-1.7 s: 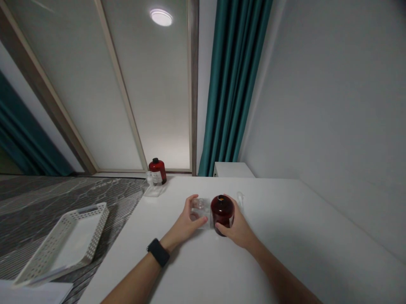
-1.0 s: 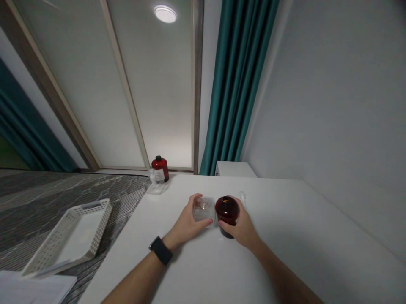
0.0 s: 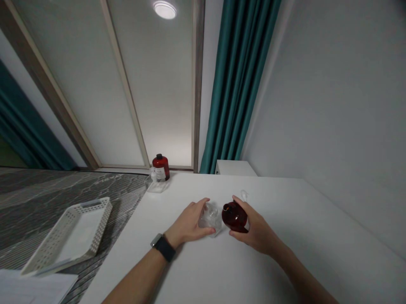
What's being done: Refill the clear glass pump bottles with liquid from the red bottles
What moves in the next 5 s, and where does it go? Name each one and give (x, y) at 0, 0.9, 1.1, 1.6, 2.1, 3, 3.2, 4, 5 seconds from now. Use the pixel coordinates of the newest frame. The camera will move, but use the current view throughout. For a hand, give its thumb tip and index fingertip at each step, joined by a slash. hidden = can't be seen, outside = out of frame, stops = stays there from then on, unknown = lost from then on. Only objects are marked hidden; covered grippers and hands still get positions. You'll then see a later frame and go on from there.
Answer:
left hand: (214, 231)/(210, 200) (216, 235)/(214, 203) (216, 235)/(213, 203) (216, 236)/(213, 205) (215, 235)/(210, 206) (217, 237)/(211, 212) (217, 237)/(211, 214) stops
right hand: (232, 229)/(231, 197) (235, 242)/(228, 205) (235, 240)/(227, 206) (237, 237)/(226, 204) (238, 238)/(227, 202) (239, 237)/(225, 201) (239, 237)/(226, 201) (240, 237)/(226, 201) (238, 236)/(222, 200)

